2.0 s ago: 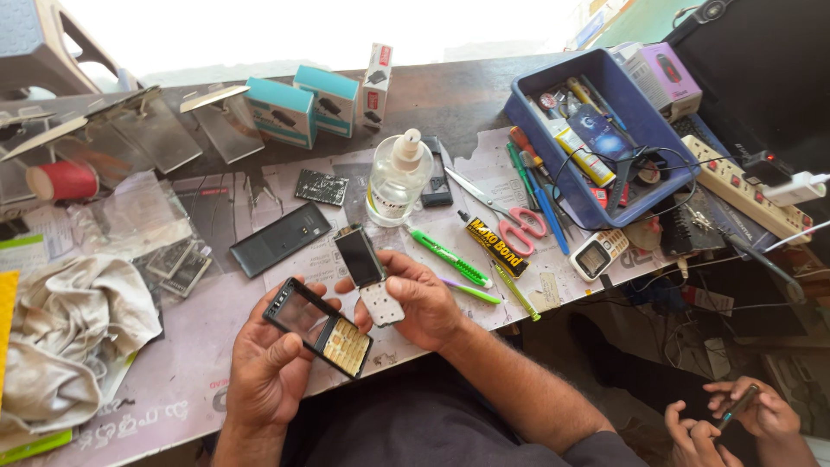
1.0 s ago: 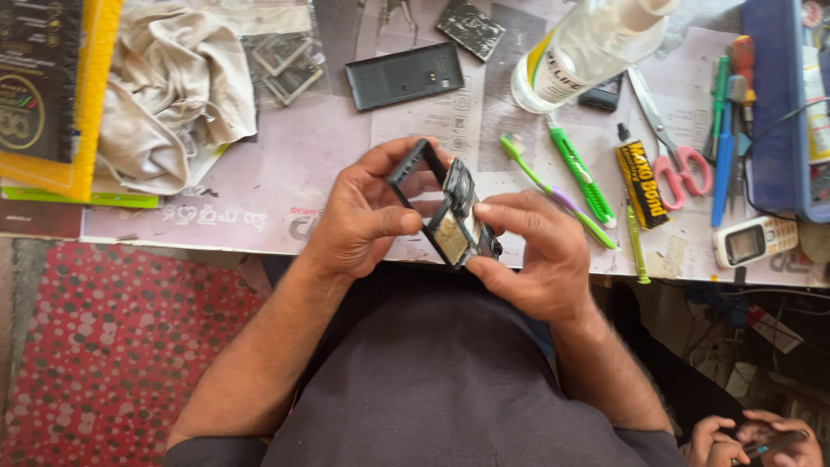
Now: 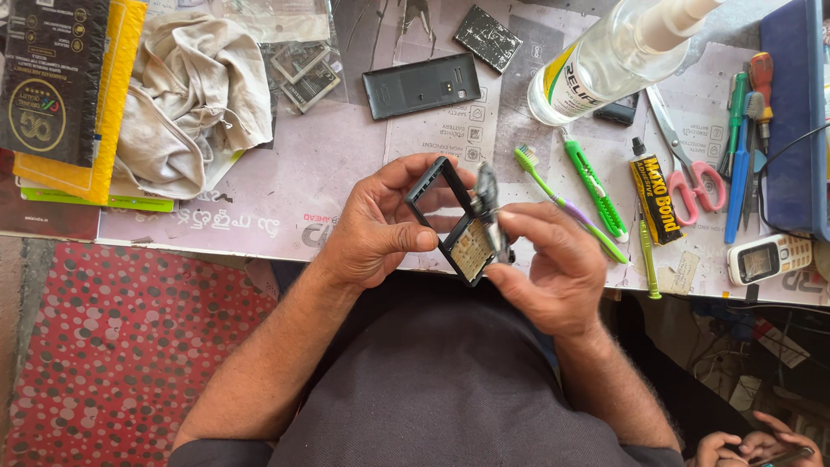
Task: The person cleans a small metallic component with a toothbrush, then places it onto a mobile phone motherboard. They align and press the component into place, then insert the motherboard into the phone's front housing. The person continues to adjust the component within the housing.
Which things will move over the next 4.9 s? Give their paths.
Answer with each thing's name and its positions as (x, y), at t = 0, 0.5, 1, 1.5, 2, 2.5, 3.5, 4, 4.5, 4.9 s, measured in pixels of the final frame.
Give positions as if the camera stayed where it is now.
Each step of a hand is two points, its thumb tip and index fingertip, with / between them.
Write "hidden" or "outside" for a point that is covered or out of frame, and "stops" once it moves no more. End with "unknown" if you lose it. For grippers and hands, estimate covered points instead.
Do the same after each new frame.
phone motherboard with screen: (493, 217) (466, 220) (465, 219) (463, 218) (465, 220) (468, 226) (466, 220) (464, 216) stops
left hand: (432, 240)/(448, 164) (437, 245)/(452, 164) (440, 246)/(454, 164) (441, 246)/(455, 165) (443, 248)/(456, 167) (449, 257)/(458, 171) (453, 250)/(459, 169) (453, 247)/(457, 165) (454, 241)/(457, 164) (454, 239)/(456, 165)
right hand: (485, 269)/(503, 215) (464, 269)/(482, 221) (463, 267)/(479, 221) (458, 266)/(476, 222) (460, 266)/(473, 223) (462, 263)/(476, 221) stops

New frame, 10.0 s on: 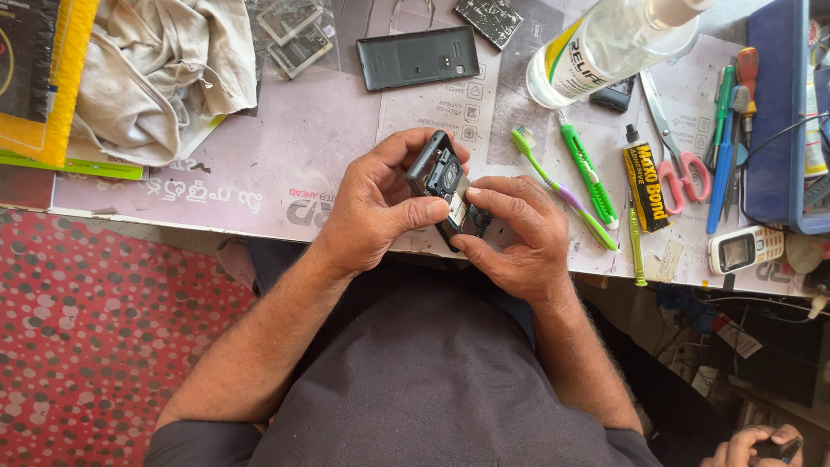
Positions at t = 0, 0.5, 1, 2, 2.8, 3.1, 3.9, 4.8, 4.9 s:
black phone front housing: (441, 189) (438, 190) (438, 191) (453, 205) (461, 201) (459, 196) (443, 189) stops
left hand: (445, 210)/(449, 141) (446, 221)/(449, 143) (441, 222)/(445, 147) (446, 232)/(452, 131) (449, 230)/(455, 135) (450, 226)/(453, 128) (427, 183)/(422, 121) (443, 191)/(421, 128) (446, 195)/(420, 130)
right hand: (450, 240)/(472, 193) (453, 245)/(475, 196) (457, 245)/(477, 197) (464, 241)/(481, 204) (455, 250)/(478, 206) (453, 246)/(475, 203) (473, 258)/(505, 175) (475, 244)/(470, 211) (475, 246)/(469, 217)

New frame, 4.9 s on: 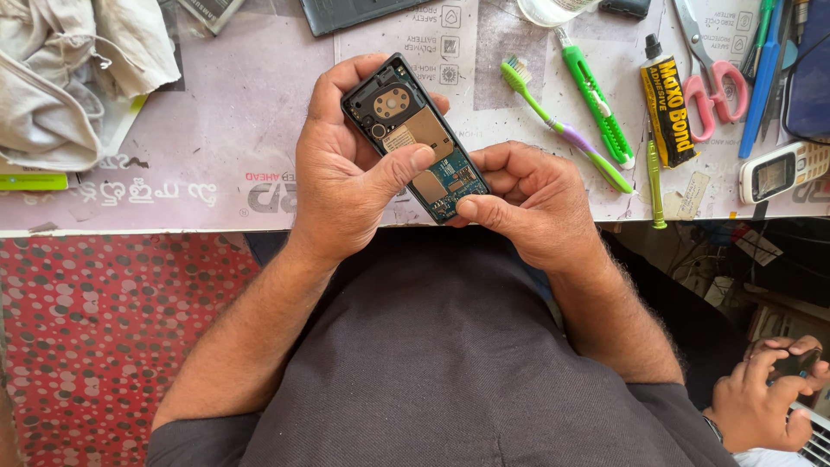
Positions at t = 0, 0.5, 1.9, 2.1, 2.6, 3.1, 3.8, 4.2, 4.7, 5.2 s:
black phone front housing: (416, 139) (411, 141) (432, 163) (440, 163) (441, 175) (443, 167) (428, 125) (428, 124) (413, 117) (429, 107)
phone motherboard with screen: (419, 143) (412, 144) (433, 165) (442, 164) (441, 178) (444, 171) (431, 129) (431, 127) (416, 119) (432, 110)
left hand: (425, 149)/(384, 72) (427, 144)/(384, 79) (446, 163)/(417, 100) (431, 145)/(429, 103) (430, 146)/(435, 133) (435, 145)/(432, 113) (426, 148)/(403, 83) (431, 149)/(416, 85) (416, 140)/(399, 90) (445, 166)/(414, 85)
right hand: (466, 203)/(458, 169) (458, 207)/(461, 183) (467, 162)/(462, 153) (466, 158)/(469, 150) (458, 154)/(468, 152) (461, 141)/(455, 121) (464, 175)/(453, 141) (465, 174)/(456, 140) (460, 186)/(447, 132) (470, 178)/(457, 129)

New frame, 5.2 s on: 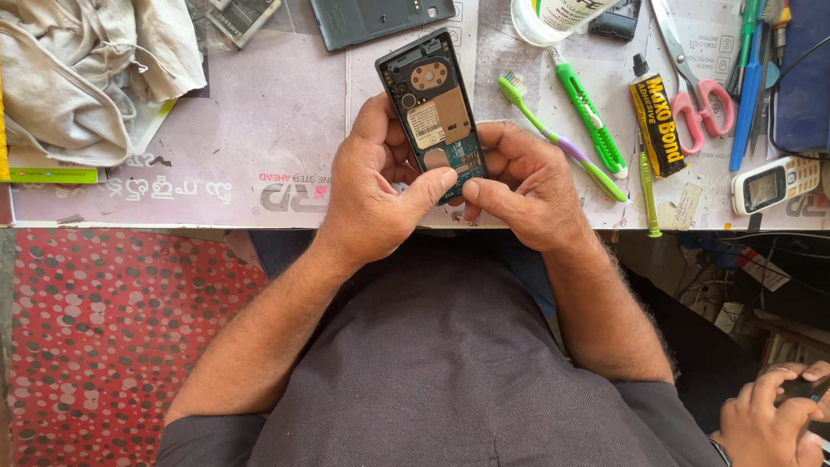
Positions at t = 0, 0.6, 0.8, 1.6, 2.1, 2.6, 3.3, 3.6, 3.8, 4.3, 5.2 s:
black phone front housing: (432, 117) (440, 132) (438, 136) (431, 153) (416, 141) (419, 142) stops
phone motherboard with screen: (434, 119) (443, 135) (441, 139) (433, 156) (419, 144) (422, 145) stops
left hand: (446, 172)/(418, 96) (443, 177)/(431, 113) (449, 174)/(437, 122) (438, 165)/(437, 134) (416, 141)/(430, 119) (423, 142)/(434, 115) stops
right hand: (470, 184)/(458, 139) (468, 172)/(454, 149) (469, 172)/(454, 155) (463, 185)/(454, 173) (489, 158)/(501, 143) (541, 85)/(589, 53) (538, 87)/(588, 47) (532, 87)/(578, 47) (543, 77)/(570, 63) (561, 75)/(579, 70) (600, 39)/(615, 23)

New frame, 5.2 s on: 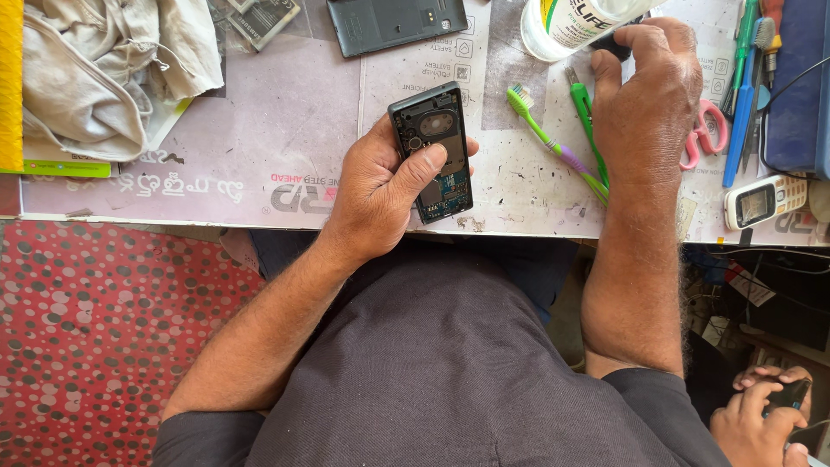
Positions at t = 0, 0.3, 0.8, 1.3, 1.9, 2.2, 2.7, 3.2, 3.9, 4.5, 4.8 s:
black phone rear frame: (611, 43) (610, 43) (605, 52) (605, 57) (615, 62) stops
right hand: (602, 59)/(617, 44) (606, 62)/(623, 35) (596, 62)/(616, 47) (590, 69)/(613, 62) (583, 72)/(619, 69) (607, 68)/(625, 68) stops

